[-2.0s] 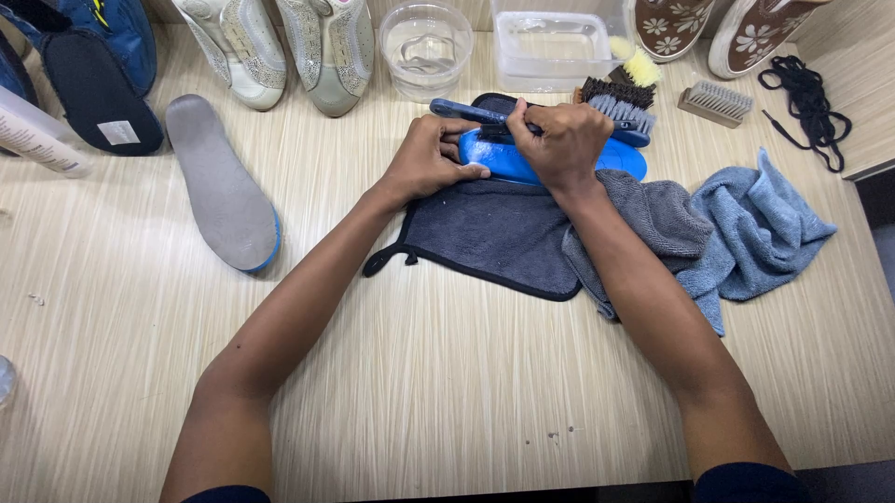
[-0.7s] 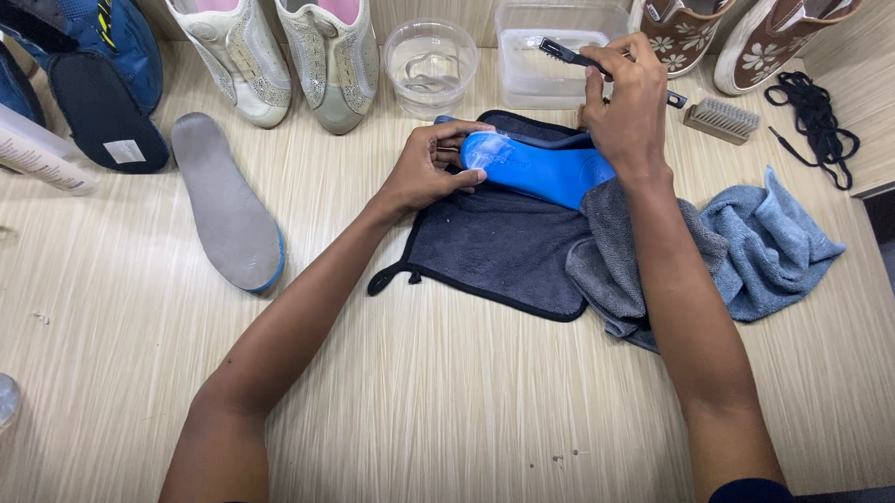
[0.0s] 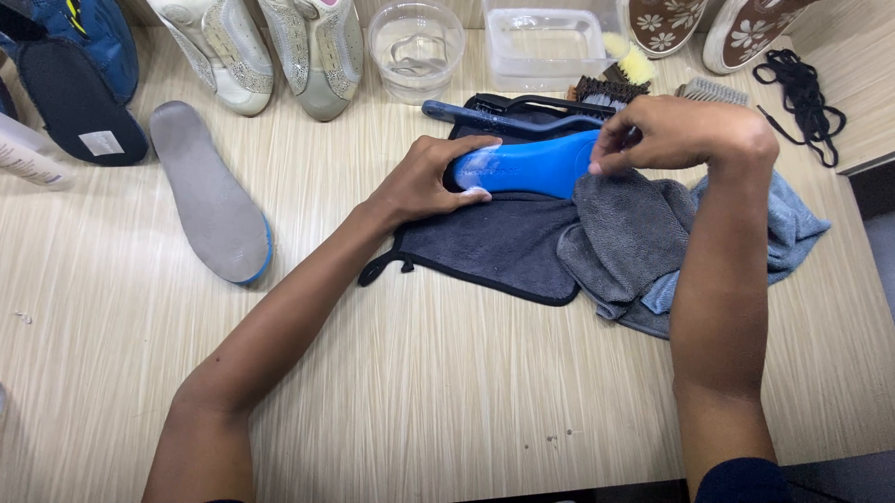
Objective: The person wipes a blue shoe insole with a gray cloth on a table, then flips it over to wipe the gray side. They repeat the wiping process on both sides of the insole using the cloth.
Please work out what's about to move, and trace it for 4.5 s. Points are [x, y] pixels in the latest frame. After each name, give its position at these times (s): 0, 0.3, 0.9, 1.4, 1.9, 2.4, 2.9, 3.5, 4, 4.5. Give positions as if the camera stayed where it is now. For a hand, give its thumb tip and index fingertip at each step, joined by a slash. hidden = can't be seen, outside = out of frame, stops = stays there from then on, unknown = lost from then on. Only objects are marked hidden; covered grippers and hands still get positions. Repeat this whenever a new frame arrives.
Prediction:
blue shoe insole: [538, 166] [543, 161] [509, 135] [469, 116] [510, 173] [478, 217] [456, 235] [451, 227] [451, 232] [457, 233]
gray microfiber cloth: [626, 238] [629, 243] [596, 212] [596, 212] [596, 212] [565, 217] [530, 167] [508, 163] [527, 194] [511, 182]
light blue microfiber cloth: [780, 235] [780, 235] [714, 246] [692, 174] [677, 135] [678, 195] stops
left hand: [491, 201]/[500, 140] [503, 183]/[498, 123] [484, 145]/[459, 98] [398, 94]/[379, 62] [436, 86]/[447, 48] [449, 142]/[469, 108] [486, 171]/[479, 115] [480, 167]/[477, 138] [489, 179]/[491, 133] [474, 168]/[474, 147]
right hand: [596, 174]/[602, 175] [622, 208]/[633, 197] [704, 201]/[687, 169] [725, 99]/[704, 75] [679, 110]/[664, 100] [523, 177]/[528, 147] [487, 135]/[489, 88] [472, 167]/[452, 121] [501, 142]/[486, 114] [480, 174]/[467, 129]

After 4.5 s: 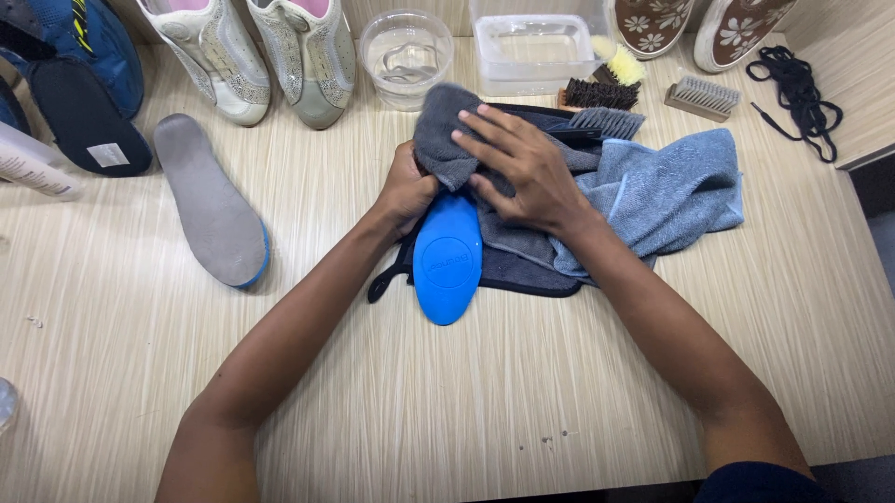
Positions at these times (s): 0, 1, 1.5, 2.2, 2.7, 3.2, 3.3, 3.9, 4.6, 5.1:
blue shoe insole: [449, 235] [457, 213] [451, 218] [456, 243] [462, 247] [461, 250] [462, 248] [459, 235] stops
gray microfiber cloth: [492, 182] [548, 145] [509, 195] [512, 205] [520, 208] [510, 220] [514, 216] [514, 196] [514, 207] [513, 206]
left hand: [464, 171]/[464, 151] [463, 166]/[454, 122] [462, 168]/[456, 119] [477, 179]/[482, 128] [486, 188]/[462, 101] [470, 190]/[449, 100] [477, 189]/[453, 98] [477, 183]/[441, 99] stops
right hand: [468, 176]/[453, 133] [599, 101]/[615, 65] [494, 164]/[480, 147] [493, 154]/[464, 133] [496, 172]/[468, 152] [472, 171]/[456, 140] [480, 164]/[461, 132] [505, 130]/[491, 105] [481, 154]/[468, 121] [497, 143]/[480, 115]

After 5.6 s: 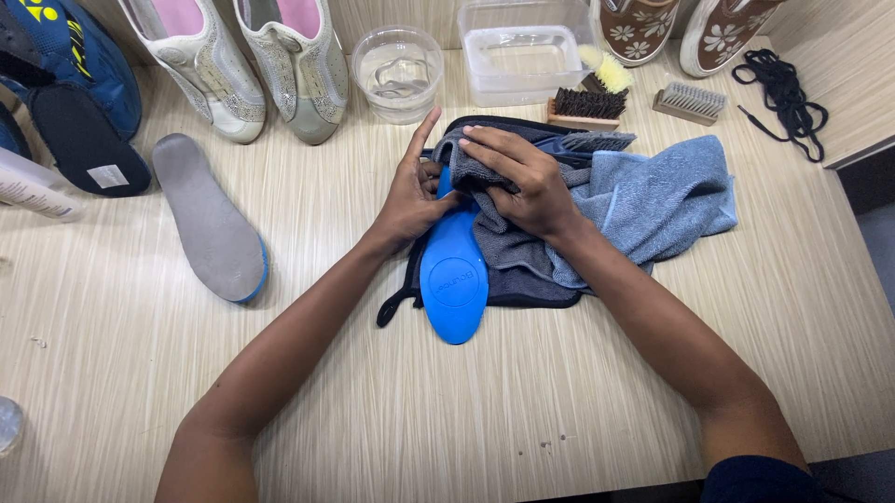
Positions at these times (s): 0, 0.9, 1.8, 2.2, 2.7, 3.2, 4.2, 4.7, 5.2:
blue shoe insole: [453, 247] [446, 232] [446, 238] [449, 240] [449, 239] [452, 229] stops
gray microfiber cloth: [503, 224] [495, 205] [502, 200] [508, 194] [507, 197] [533, 160] [506, 194] stops
left hand: [465, 195]/[431, 116] [457, 175]/[455, 137] [463, 180]/[464, 141] [466, 184]/[466, 138] [472, 184]/[466, 124] [467, 173]/[450, 125] [467, 180]/[457, 126] stops
right hand: [474, 170]/[456, 144] [477, 147]/[472, 100] [479, 156]/[483, 130] [489, 127]/[486, 134] [479, 151]/[494, 141] [558, 101]/[524, 110] [473, 143]/[493, 148] [488, 140]/[502, 159] [486, 140]/[501, 162]

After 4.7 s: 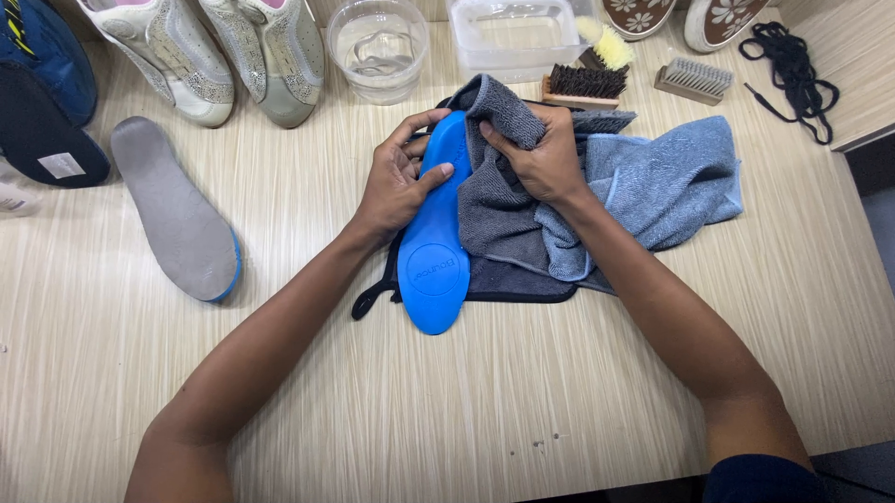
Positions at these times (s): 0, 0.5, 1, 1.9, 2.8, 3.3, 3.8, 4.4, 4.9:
gray microfiber cloth: [501, 184] [496, 180] [508, 165] [486, 216] [532, 141] [552, 150] [540, 151] [537, 154] [531, 140]
left hand: [454, 166]/[446, 109] [453, 163]/[445, 106] [446, 154]/[431, 103] [453, 154]/[456, 122] [452, 152]/[451, 129] [447, 148]/[445, 123] stops
right hand: [477, 124]/[492, 145] [474, 125]/[491, 148] [511, 93]/[516, 76] [473, 158]/[468, 144] [550, 55]/[553, 40] [585, 97]/[589, 56] [597, 37]/[564, 45] [565, 16]/[565, 24] [489, 28]/[499, 13]

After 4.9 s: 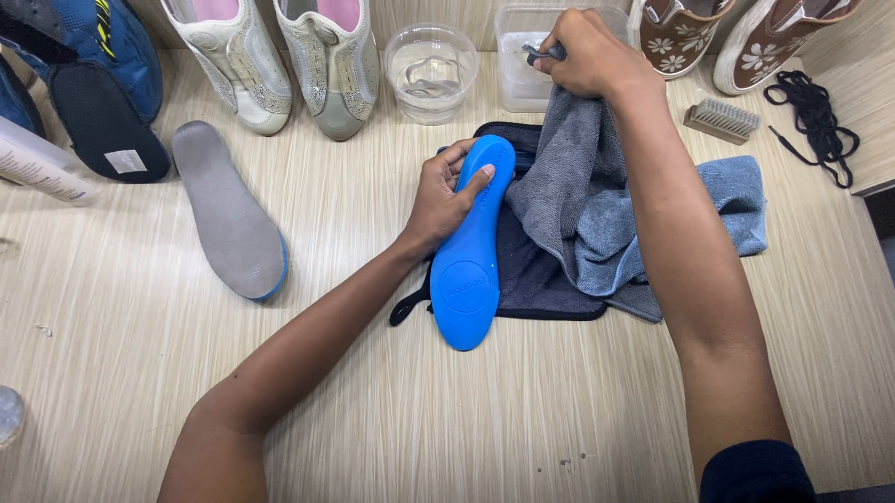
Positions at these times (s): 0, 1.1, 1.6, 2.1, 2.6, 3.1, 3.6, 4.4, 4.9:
gray microfiber cloth: [568, 168] [533, 232] [530, 237] [529, 239] [531, 237] [531, 237] [532, 241] stops
left hand: [494, 168]/[493, 145] [491, 168]/[496, 142] [495, 177]/[504, 152] [497, 179]/[506, 157] stops
right hand: [538, 62]/[547, 49] [514, 189]/[505, 179] [515, 183]/[507, 175] [514, 185]/[515, 174] [519, 183]/[509, 158] [519, 173]/[513, 168] [515, 181]/[512, 173] [514, 185]/[509, 177] [508, 186]/[510, 184]

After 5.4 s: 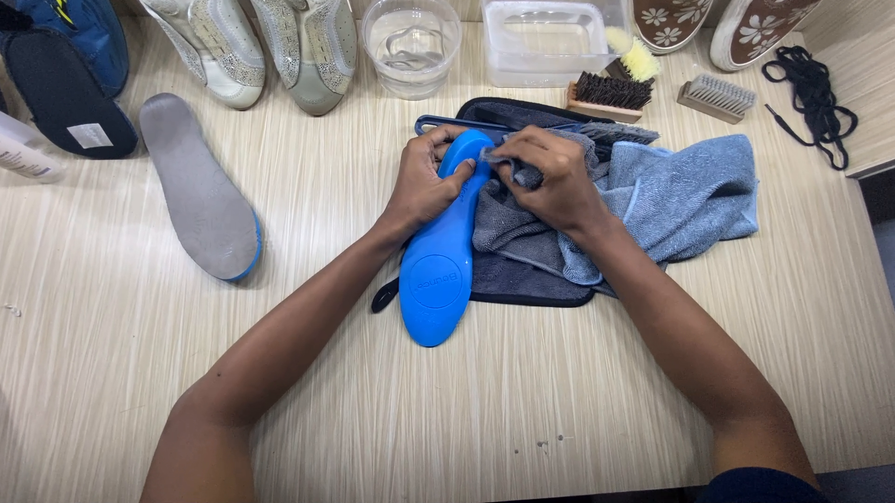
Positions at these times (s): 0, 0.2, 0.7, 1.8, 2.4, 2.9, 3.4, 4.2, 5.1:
right hand: [495, 161]/[488, 153] [504, 147]/[496, 144] [510, 141]/[489, 133] [496, 148]/[492, 143] [505, 150]/[497, 146] [493, 162]/[490, 155] stops

